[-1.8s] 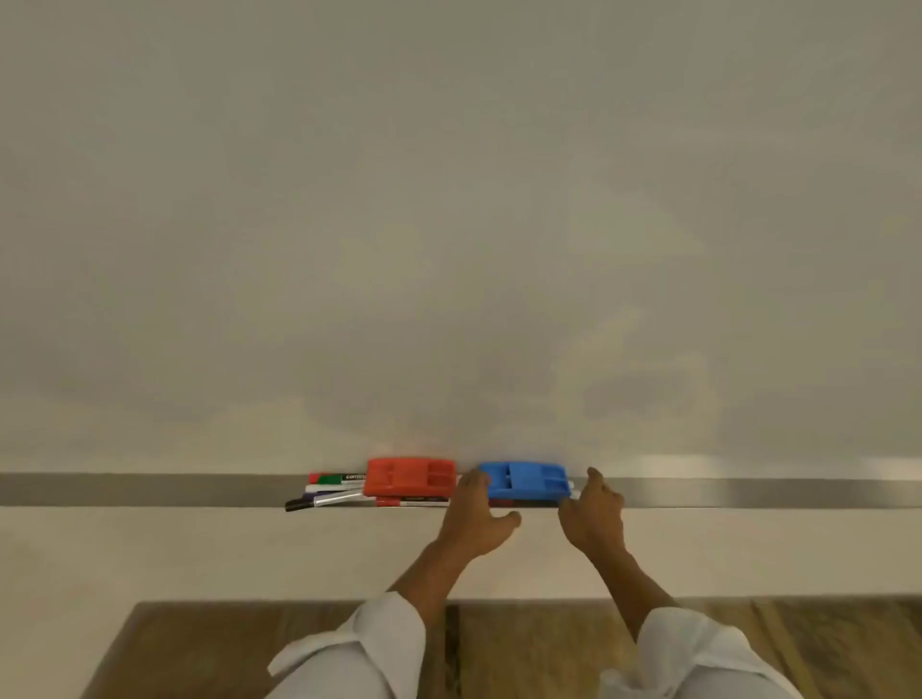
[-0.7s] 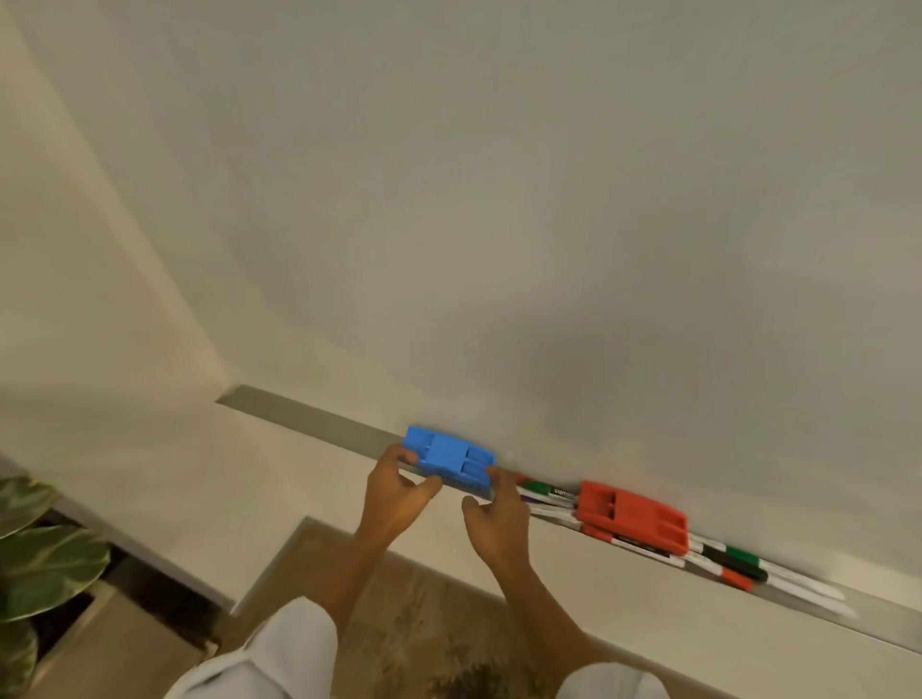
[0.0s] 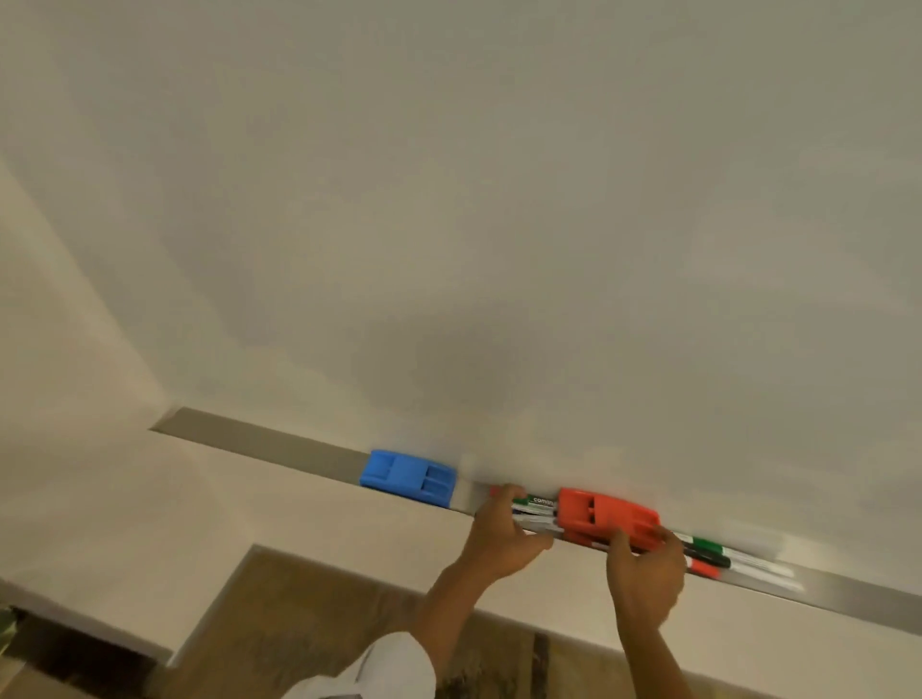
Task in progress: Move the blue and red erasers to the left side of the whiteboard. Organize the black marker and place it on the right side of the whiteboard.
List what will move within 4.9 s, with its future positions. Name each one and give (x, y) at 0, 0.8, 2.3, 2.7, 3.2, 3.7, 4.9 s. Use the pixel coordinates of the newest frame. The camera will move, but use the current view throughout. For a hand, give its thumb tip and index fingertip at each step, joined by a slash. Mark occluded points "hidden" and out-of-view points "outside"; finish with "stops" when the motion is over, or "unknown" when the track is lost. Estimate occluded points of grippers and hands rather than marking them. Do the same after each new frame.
red eraser: (608, 519) (383, 460) (317, 453) stops
black-capped marker: (536, 525) (536, 525) (536, 525) (526, 523) (590, 504) (601, 506) (628, 568)
black-capped marker: (743, 568) (743, 568) (743, 568) (743, 568) (743, 568) (741, 566) (633, 569)
black-capped marker: hidden (647, 535) (647, 535) (647, 535) (647, 535) (647, 535) (741, 552)
left hand: (551, 542)/(536, 502) (356, 458)/(341, 441) (500, 508)/(491, 492) (506, 511)/(482, 503) (565, 463)/(560, 461) (614, 485)/(615, 507) (634, 534)/(650, 537)
right hand: (619, 534)/(651, 536) (414, 484)/(426, 460) (590, 566)/(589, 538) (567, 564)/(568, 522) (593, 528)/(585, 517) (729, 565)/(729, 554) (681, 557)/(679, 537)

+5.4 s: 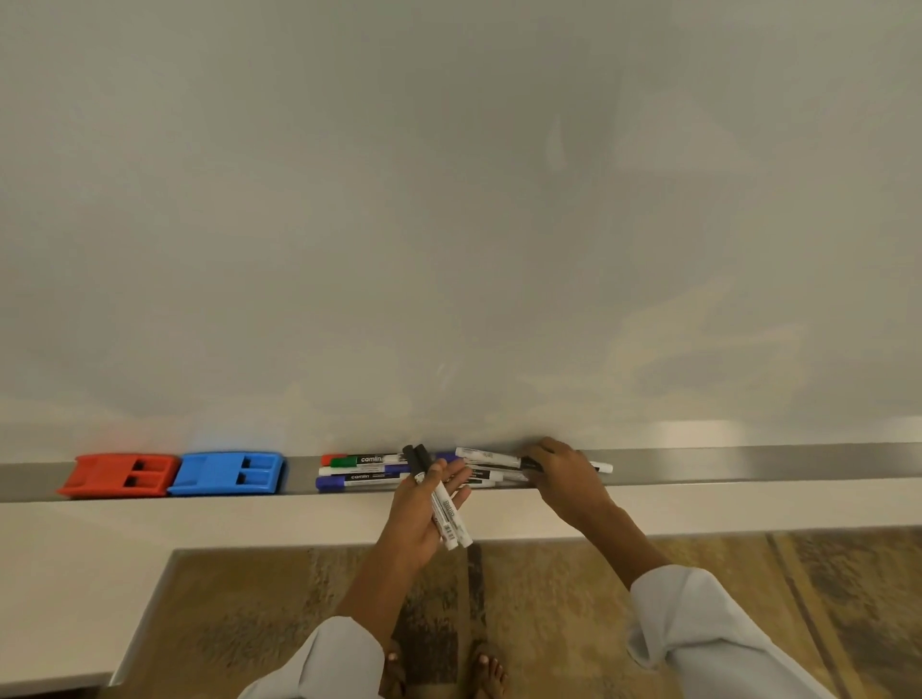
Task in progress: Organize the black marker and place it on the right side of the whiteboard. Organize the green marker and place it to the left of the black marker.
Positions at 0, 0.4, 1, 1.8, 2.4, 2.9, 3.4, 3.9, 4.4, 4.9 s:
black-capped marker: (432, 499) (466, 469) (593, 491) (679, 477) (689, 477) stops
black-capped marker: (444, 496) (476, 467) (602, 487) (679, 467) (687, 466) stops
black-capped marker: (568, 466) (517, 461) (617, 479) (678, 456) (686, 455) stops
green-capped marker: (565, 457) (565, 457) (565, 457) (565, 457) (565, 457) (564, 459) (457, 490) (366, 508) (369, 518) (346, 516)
green-capped marker: (465, 471) (465, 471) (465, 471) (465, 471) (465, 471) (465, 471) (464, 469) (462, 467) (372, 505) (349, 504)
left hand: (444, 469)/(455, 464) (487, 444)/(490, 433) (619, 469)/(625, 461) (632, 434)/(634, 449) (650, 430)/(654, 445) (519, 456)/(526, 460) (458, 467)/(475, 475) (359, 480)/(378, 472) (359, 487)/(374, 483) (335, 487)/(319, 474)
right hand: (528, 468)/(520, 454) (527, 436)/(540, 416) (662, 501)/(627, 506) (694, 447)/(710, 448) (715, 462)/(734, 452) (576, 466)/(571, 459) (460, 513)/(459, 490) (480, 470)/(477, 462) (395, 469)/(395, 469) (412, 465)/(403, 450)

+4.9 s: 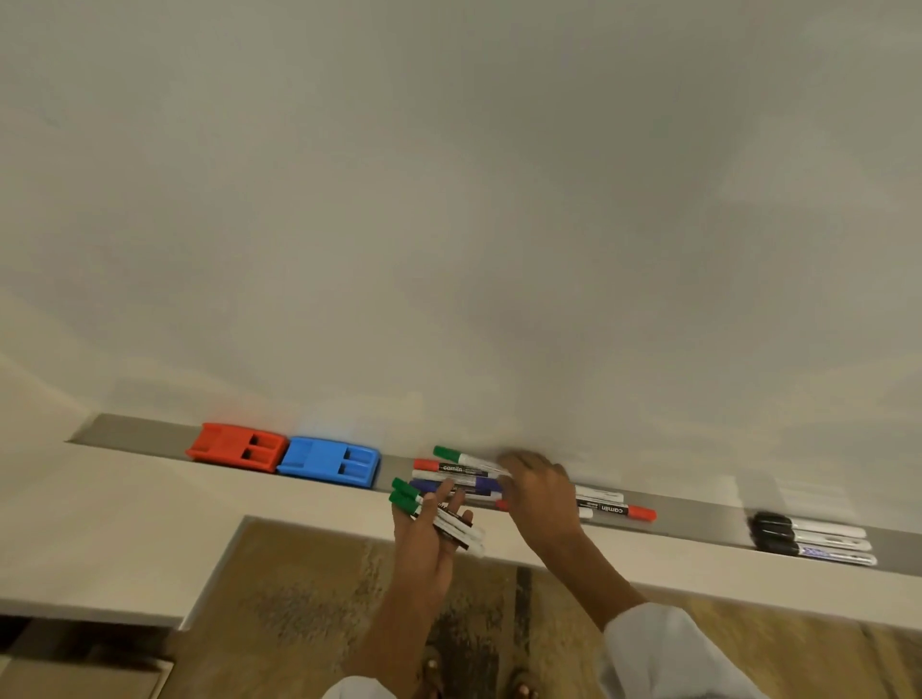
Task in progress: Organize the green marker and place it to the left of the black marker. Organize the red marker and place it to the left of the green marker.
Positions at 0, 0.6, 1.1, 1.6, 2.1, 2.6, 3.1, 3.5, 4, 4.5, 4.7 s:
green-capped marker: (435, 525) (558, 541) (682, 536) (699, 537) (695, 536) (706, 536) stops
green-capped marker: (439, 513) (572, 536) (700, 531) (708, 525) (704, 523) (712, 524) stops
green-capped marker: (477, 463) (587, 531) (710, 521) (716, 512) (707, 510) stops
red-capped marker: (608, 507) (608, 507) (608, 507) (608, 507) (608, 507) (608, 507) (596, 498) (461, 498) (473, 549) (403, 510) (418, 490)
red-capped marker: (545, 509) (545, 509) (545, 509) (545, 509) (545, 509) (545, 509) (545, 509) (545, 509) (535, 503) (408, 499) (423, 479)
left hand: (435, 495)/(416, 478) (584, 517)/(538, 463) (715, 519)/(663, 490) (685, 490)/(681, 495) (683, 474)/(672, 480) (636, 496)/(638, 496) (561, 494)/(555, 463) (466, 475)/(475, 467) (465, 515)/(477, 504) (400, 479)/(406, 474) (417, 458)/(419, 451)
right hand: (507, 486)/(500, 469) (611, 557)/(607, 545) (761, 528)/(755, 533) (747, 510)/(758, 512) (716, 519)/(742, 517) (668, 520)/(662, 498) (625, 492)/(618, 480) (547, 492)/(549, 467) (528, 520)/(529, 500) (494, 479)/(503, 476) (490, 481)/(492, 478)

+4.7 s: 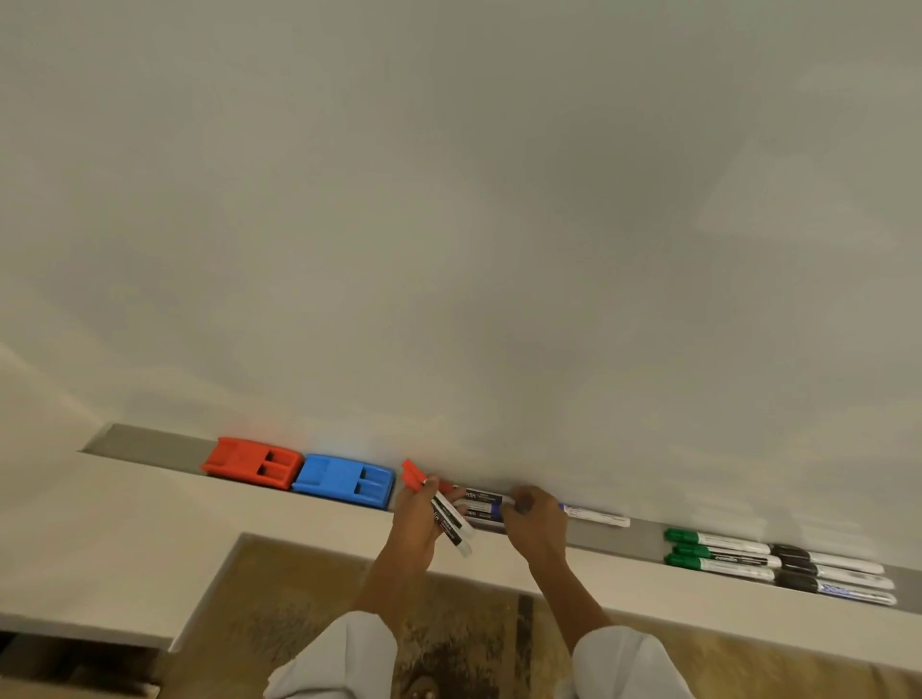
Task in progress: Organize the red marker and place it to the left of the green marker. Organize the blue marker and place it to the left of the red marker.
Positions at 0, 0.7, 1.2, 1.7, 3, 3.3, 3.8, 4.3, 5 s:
red-capped marker: (436, 513) (510, 560) (611, 587) (687, 566) (605, 543) stops
red-capped marker: (441, 502) (513, 546) (611, 573) (673, 546) (607, 529) stops
red-capped marker: (477, 494) (525, 528) (619, 565) (688, 541) (607, 518) stops
blue-capped marker: (585, 513) (585, 513) (585, 513) (575, 512) (453, 507) (434, 503) (406, 513) (428, 499) (418, 515)
blue-capped marker: (480, 506) (480, 506) (480, 506) (480, 506) (480, 506) (480, 506) (480, 506) (496, 479) (418, 493)
left hand: (435, 480)/(436, 473) (494, 519)/(502, 501) (596, 548)/(603, 536) (570, 507)/(568, 501) (436, 516)/(430, 500) (414, 505)/(409, 492) (386, 482)/(399, 481) (417, 466)/(431, 462) (403, 484)/(383, 451)
right hand: (507, 506)/(508, 503) (559, 541)/(567, 535) (646, 574)/(633, 582) (701, 547)/(701, 555) (616, 530)/(634, 527) (602, 530)/(617, 513) (519, 524)/(506, 504) (501, 480)/(502, 465) (479, 478)/(476, 468)

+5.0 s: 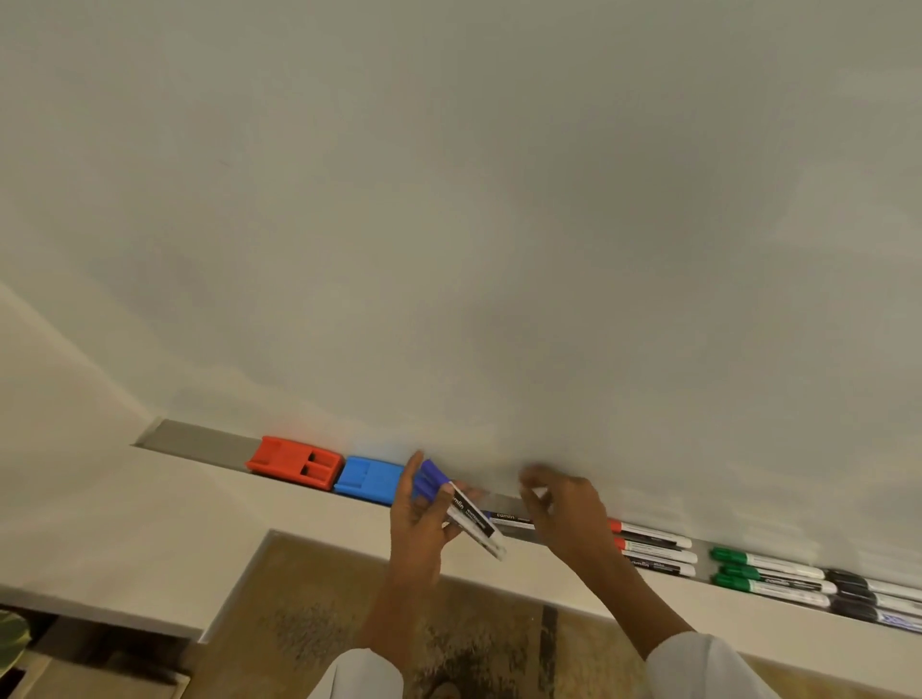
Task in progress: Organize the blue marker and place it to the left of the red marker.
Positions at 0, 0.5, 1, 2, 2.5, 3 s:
blue-capped marker: (460, 522) (451, 533) (498, 535) (515, 521) (525, 527) (524, 530)
blue-capped marker: (461, 500) (462, 518) (512, 521) (523, 511) stops
blue-capped marker: (513, 519) (524, 506) (515, 510) (524, 500) stops
left hand: (448, 490)/(427, 457) (440, 510)/(429, 490) (488, 507)/(463, 470) (509, 493)/(481, 486) (480, 469)/(479, 483) (468, 464)/(468, 482)
right hand: (522, 488)/(520, 477) (564, 524)/(553, 518) (555, 535)/(545, 523) (535, 527)/(551, 510) (544, 533)/(559, 512) (548, 536)/(565, 505)

